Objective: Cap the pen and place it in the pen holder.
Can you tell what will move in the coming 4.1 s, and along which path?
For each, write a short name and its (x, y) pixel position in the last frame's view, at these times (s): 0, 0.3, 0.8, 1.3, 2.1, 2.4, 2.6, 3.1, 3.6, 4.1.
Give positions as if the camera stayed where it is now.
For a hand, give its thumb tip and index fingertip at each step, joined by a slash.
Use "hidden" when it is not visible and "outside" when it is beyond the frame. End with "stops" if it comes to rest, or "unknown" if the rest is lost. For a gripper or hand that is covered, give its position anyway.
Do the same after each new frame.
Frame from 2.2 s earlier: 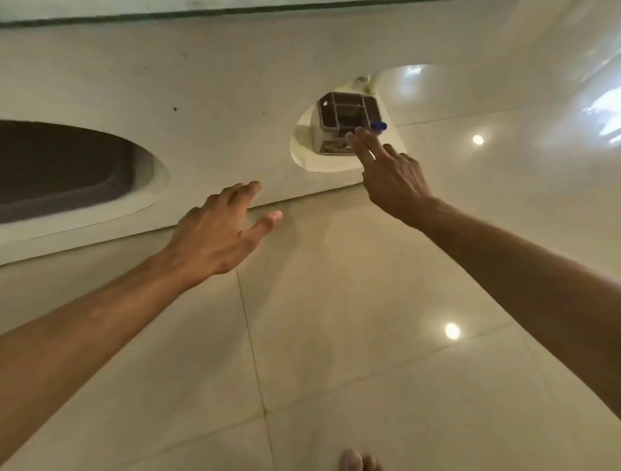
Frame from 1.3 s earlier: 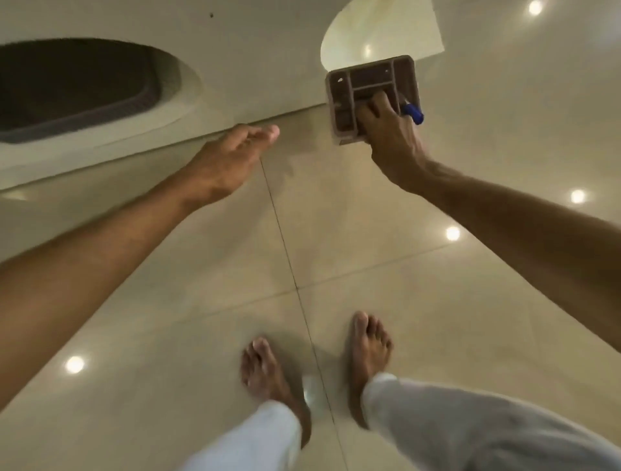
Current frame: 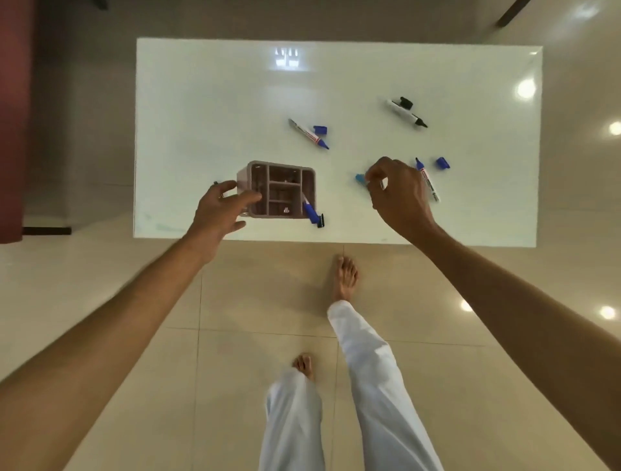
mauve pen holder: (278, 190) (253, 156) (248, 135) stops
black-tipped white marker: (302, 195) (302, 195) (302, 195) (303, 187) (374, 194) (375, 197) (361, 194) (311, 183) (287, 193) (276, 190)
black marker cap: (321, 220) (321, 220) (321, 220) (321, 220) (321, 220) (318, 216) (312, 205) (292, 198) (268, 188) (251, 187)
blue and white marker: (309, 208) (283, 174) (271, 148) stops
left hand: (259, 193)/(239, 183) (233, 154)/(219, 152) (223, 133)/(221, 135) (221, 165)/(208, 145) (331, 222)/(315, 212) (323, 217)/(316, 218) (314, 193)/(314, 196) (271, 158)/(277, 174) (271, 169)/(271, 192) (256, 171)/(246, 184)
right hand: (377, 181)/(371, 181) (361, 171)/(355, 173) (326, 180)/(322, 181) (300, 190)/(311, 189) (378, 197)/(378, 196) (378, 197)/(377, 188) (368, 198)/(361, 189) (321, 183)/(310, 175) (297, 188)/(285, 183) (255, 175)/(258, 181)

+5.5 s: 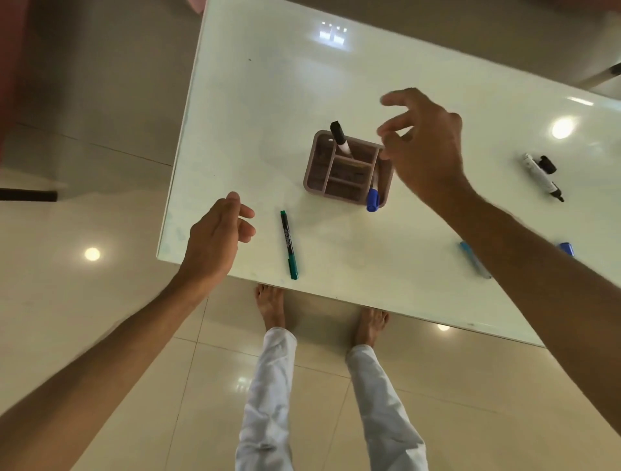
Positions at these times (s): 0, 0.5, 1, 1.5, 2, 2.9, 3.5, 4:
blue and white marker: (374, 192) (374, 193) (391, 147) (386, 148) stops
green pen: (289, 245) (289, 245) (289, 245) (289, 245) (289, 245) (343, 127) (325, 149) (325, 149)
left hand: (229, 196)/(251, 219) (257, 207)/(277, 232) (254, 220)/(275, 246) (244, 231)/(265, 256) (227, 226)/(250, 246) (240, 236)/(265, 257) (224, 254)/(248, 273) (247, 227)/(270, 249)
right hand: (403, 137)/(388, 109) (371, 207)/(365, 188) (406, 144)/(401, 132) (422, 162)/(419, 142) (305, 255)/(318, 249) (367, 110)/(365, 117) (348, 114)/(342, 94) (406, 177)/(397, 174)

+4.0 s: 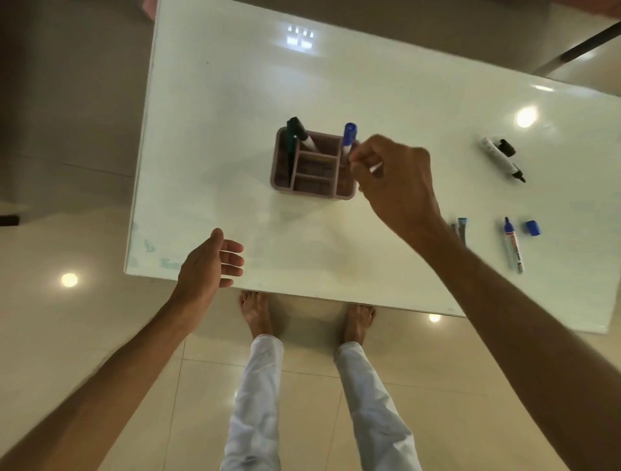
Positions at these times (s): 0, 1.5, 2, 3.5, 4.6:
blue and white marker: hidden (547, 167) (608, 197) (533, 204) (318, 149)
blue marker cap: (402, 164) (402, 164) hidden (473, 172) (290, 118)
left hand: (218, 231)/(244, 252) (415, 204)/(412, 219) (393, 175)/(408, 165) (458, 160)/(457, 155) (301, 113)/(281, 99)
right hand: (369, 166)/(360, 164) (517, 158)/(518, 164) (589, 192)/(578, 191) (507, 198)/(501, 190) (389, 172)/(390, 159)

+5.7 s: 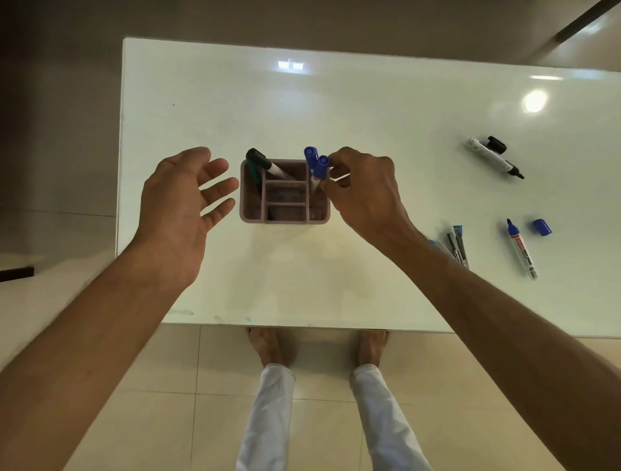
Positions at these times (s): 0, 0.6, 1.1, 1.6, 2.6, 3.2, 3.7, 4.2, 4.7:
small blue metal stapler: (452, 248) (452, 248) (446, 247) (328, 179) (291, 195) stops
blue and white marker: (522, 249) (522, 249) (522, 249) (522, 249) (522, 249) (522, 249) (513, 254) (595, 268) outside
blue marker cap: (541, 227) (541, 227) (541, 227) (541, 227) (541, 227) (541, 227) (541, 227) (541, 227) (498, 238)
left hand: (202, 152)/(206, 151) (368, 167)/(375, 174) (308, 160)/(311, 162) (249, 193)/(247, 195) (250, 206)/(248, 207) (338, 250)/(347, 278) (423, 223)/(421, 255) (533, 247)/(512, 254) (509, 237)/(523, 235)
right hand: (334, 179)/(330, 168) (439, 246)/(445, 227) (435, 244)/(448, 228) (317, 177)/(325, 176) (347, 221)/(354, 205) (466, 272)/(465, 266) (521, 268)/(523, 263) (603, 282)/(598, 278) outside

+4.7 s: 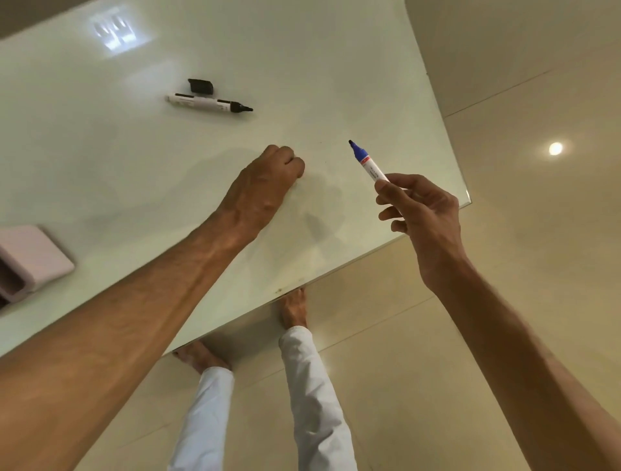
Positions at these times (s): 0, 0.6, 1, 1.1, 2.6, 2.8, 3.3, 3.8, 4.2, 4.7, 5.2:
blue and white marker: (375, 172) (248, 206) (99, 277) (69, 304) outside outside outside (4, 270) outside stops
blue marker cap: (253, 193) (187, 247) (29, 285) outside outside outside outside outside outside stops
left hand: (277, 181)/(292, 170) (177, 236)/(179, 231) (20, 294)/(36, 275) outside/(8, 296) outside outside outside outside outside outside (11, 191)/(43, 196)
right hand: (380, 185)/(379, 182) (255, 215)/(256, 212) (102, 285)/(108, 282) (69, 309)/(78, 307) outside outside outside outside (53, 263)/(64, 227) (221, 149)/(208, 114) (243, 133)/(247, 120)

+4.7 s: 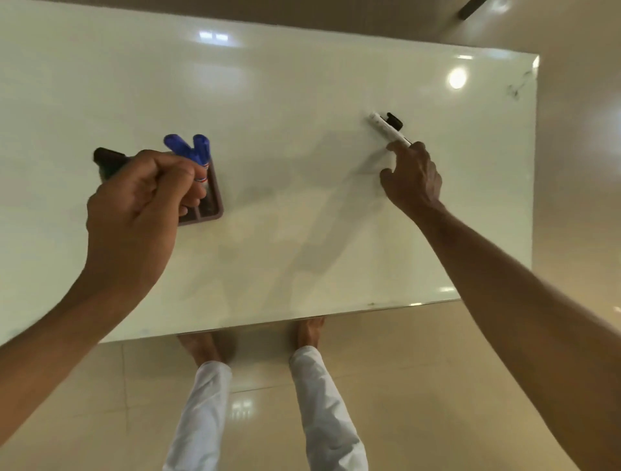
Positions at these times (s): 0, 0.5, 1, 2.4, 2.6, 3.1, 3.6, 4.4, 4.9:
black-tipped white marker: (391, 132) (390, 138) (433, 181) (382, 212) (354, 226) (264, 257) (185, 218) (163, 165) (154, 169)
black marker cap: (394, 121) (394, 121) (394, 121) (331, 170) (309, 179) (231, 230) (192, 154) (158, 148) (139, 149)
left hand: (179, 167)/(198, 173) (312, 143)/(321, 156) (386, 135)/(385, 106) (351, 148)/(331, 155) (329, 164)/(309, 168) (207, 206)/(214, 219) outside/(8, 177) (95, 227)/(109, 225) (83, 252)/(102, 236)
right hand: (394, 174)/(392, 144) (409, 169)/(413, 161) (457, 189)/(455, 178) (382, 204)/(384, 232) (349, 220)/(355, 250) (231, 255)/(238, 269) (156, 192)/(175, 220) (157, 138)/(154, 119) (222, 209)/(234, 203)

